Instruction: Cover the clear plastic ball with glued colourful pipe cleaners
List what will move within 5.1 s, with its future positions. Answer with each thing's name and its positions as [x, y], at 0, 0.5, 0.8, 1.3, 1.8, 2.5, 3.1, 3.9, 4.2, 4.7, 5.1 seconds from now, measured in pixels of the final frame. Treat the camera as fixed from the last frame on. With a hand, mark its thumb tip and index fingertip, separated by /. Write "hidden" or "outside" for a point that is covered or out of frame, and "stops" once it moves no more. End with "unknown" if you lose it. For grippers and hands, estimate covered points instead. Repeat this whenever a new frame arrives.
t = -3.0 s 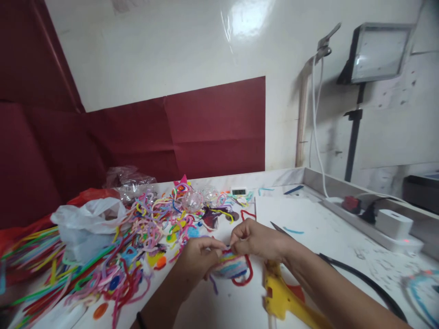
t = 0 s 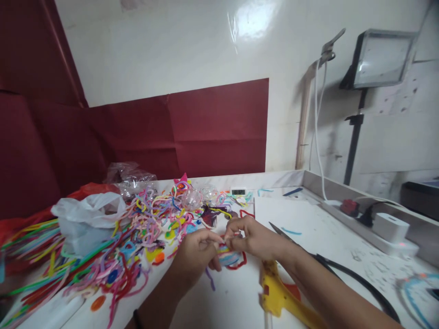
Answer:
ball wrapped in colourful pipe cleaners: [229, 257] [231, 258] [230, 260] [230, 261] [227, 258] [222, 250] [219, 248] [216, 245] [218, 245] stops
left hand: [219, 246]/[223, 244] [221, 247]/[224, 246] [221, 248]/[223, 247] [224, 248]/[224, 252] [222, 245]/[220, 250] [216, 238]/[213, 246] [213, 236]/[209, 244] [207, 230]/[203, 239] [207, 231]/[204, 240] [205, 231]/[201, 240] [202, 232]/[200, 239]
right hand: [232, 245]/[229, 250] [233, 248]/[229, 250] [233, 249]/[230, 252] [234, 249]/[230, 253] [229, 250]/[224, 245] [230, 240]/[226, 234] [230, 234]/[223, 237] [231, 225]/[220, 231] [231, 225]/[225, 228] [235, 225]/[237, 221] [236, 224]/[238, 218]

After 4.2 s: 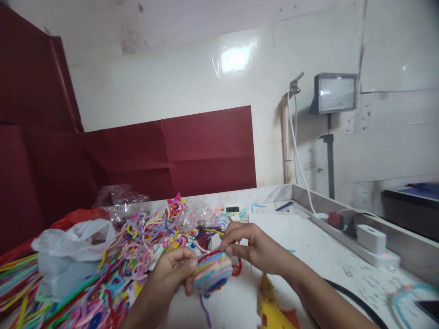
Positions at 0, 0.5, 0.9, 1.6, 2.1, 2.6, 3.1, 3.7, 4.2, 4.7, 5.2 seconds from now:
ball wrapped in colourful pipe cleaners: [213, 272] [213, 270] [213, 269] [213, 268] [213, 270] [215, 276] [219, 281] [227, 285] [226, 275] [226, 275] [223, 272]
left hand: [200, 258]/[198, 268] [198, 258]/[195, 268] [195, 259]/[194, 268] [192, 258]/[191, 269] [191, 259]/[192, 268] [195, 264]/[192, 272] [190, 265]/[191, 273] unknown
right hand: [224, 249]/[218, 253] [228, 250]/[229, 244] [228, 248]/[230, 242] [227, 246]/[231, 240] [229, 249]/[230, 243] [232, 259]/[227, 247] [234, 263]/[235, 259] [242, 262]/[240, 257] [237, 247]/[236, 250] [236, 250]/[235, 251] [235, 249]/[233, 251]

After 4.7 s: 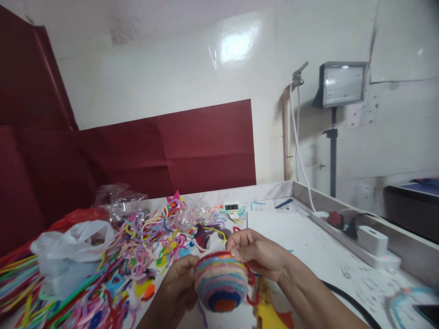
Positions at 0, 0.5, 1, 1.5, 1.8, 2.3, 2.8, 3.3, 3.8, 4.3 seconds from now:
ball wrapped in colourful pipe cleaners: [221, 281] [218, 278] [217, 278] [218, 281] [218, 282] [216, 289] [215, 290] [219, 287] [212, 266] [213, 264]
yellow hot glue gun: [270, 313] [270, 313] [270, 313] [270, 313] [270, 313] [270, 313] [270, 313] [270, 313] [269, 328] [268, 320]
left hand: [198, 269]/[204, 271] [195, 264]/[199, 270] [194, 264]/[195, 273] [205, 270]/[203, 281] [206, 270]/[204, 282] [206, 275]/[208, 283] [206, 287]/[215, 266] [211, 288]/[219, 270] [206, 269]/[209, 249] [205, 266]/[208, 246]
right hand: [230, 257]/[231, 257] [230, 256]/[229, 256] [232, 254]/[227, 254] [217, 268]/[223, 268] [217, 269]/[225, 268] [218, 266]/[227, 273] [216, 264]/[224, 268] [214, 260]/[217, 260] [264, 305]/[253, 296] outside/[282, 327]

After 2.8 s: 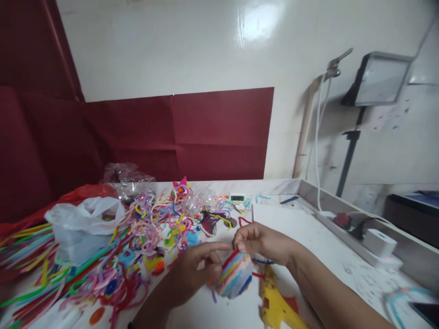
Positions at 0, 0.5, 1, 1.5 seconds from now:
ball wrapped in colourful pipe cleaners: [233, 273] [238, 271] [227, 251] [228, 249]
left hand: [225, 270]/[232, 251] [230, 271]/[235, 255] [221, 253]/[223, 235] [220, 250]/[221, 232]
right hand: [236, 250]/[240, 254] [235, 246]/[233, 246] [276, 290]/[265, 280] [302, 317]/[286, 308]

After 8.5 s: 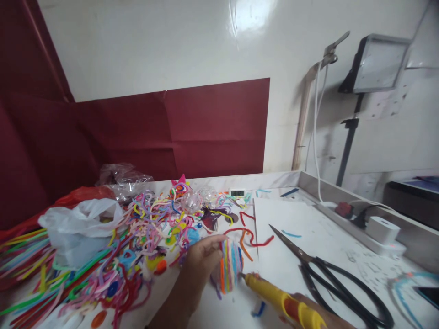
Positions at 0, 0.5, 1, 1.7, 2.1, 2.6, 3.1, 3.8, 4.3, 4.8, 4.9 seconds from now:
ball wrapped in colourful pipe cleaners: [228, 263] [227, 256] [227, 250] [245, 260] [250, 268] [253, 270] [259, 278] [258, 282] [260, 288] [260, 292] [259, 292]
yellow hot glue gun: hidden hidden [265, 302] outside stops
left hand: [223, 251]/[226, 238] [221, 253]/[226, 236] [220, 252]/[226, 236] [230, 268]/[249, 258] [239, 274]/[252, 265] [244, 276]/[257, 283] [247, 279]/[260, 286] [242, 277]/[260, 277] [243, 280]/[255, 276] [238, 282]/[251, 269] [238, 284]/[251, 270]

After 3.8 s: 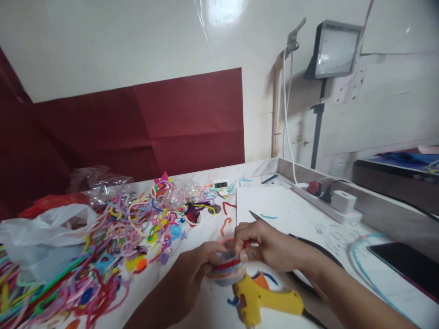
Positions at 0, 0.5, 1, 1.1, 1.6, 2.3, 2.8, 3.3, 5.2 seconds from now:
ball wrapped in colourful pipe cleaners: [226, 265] [227, 270] [227, 274] [226, 274] [227, 275] [227, 274] [227, 274] [225, 258] [206, 242]
yellow hot glue gun: [263, 299] [263, 299] [263, 299] [263, 299] [263, 299] [263, 299] [263, 299] [263, 299] [255, 263]
left hand: [211, 263]/[228, 260] [212, 265]/[224, 260] [208, 268]/[219, 253] [207, 270]/[219, 254] [205, 270]/[218, 249] [208, 269]/[218, 247] [209, 262]/[219, 246] [229, 264]/[230, 271] [199, 234]/[198, 242]
right hand: [238, 256]/[239, 263] [237, 259]/[241, 261] [236, 262]/[241, 261] [236, 263]/[241, 262] [235, 264]/[241, 262] [236, 263]/[242, 262] [235, 262]/[242, 261] [233, 258]/[232, 265] [265, 282]/[252, 262]

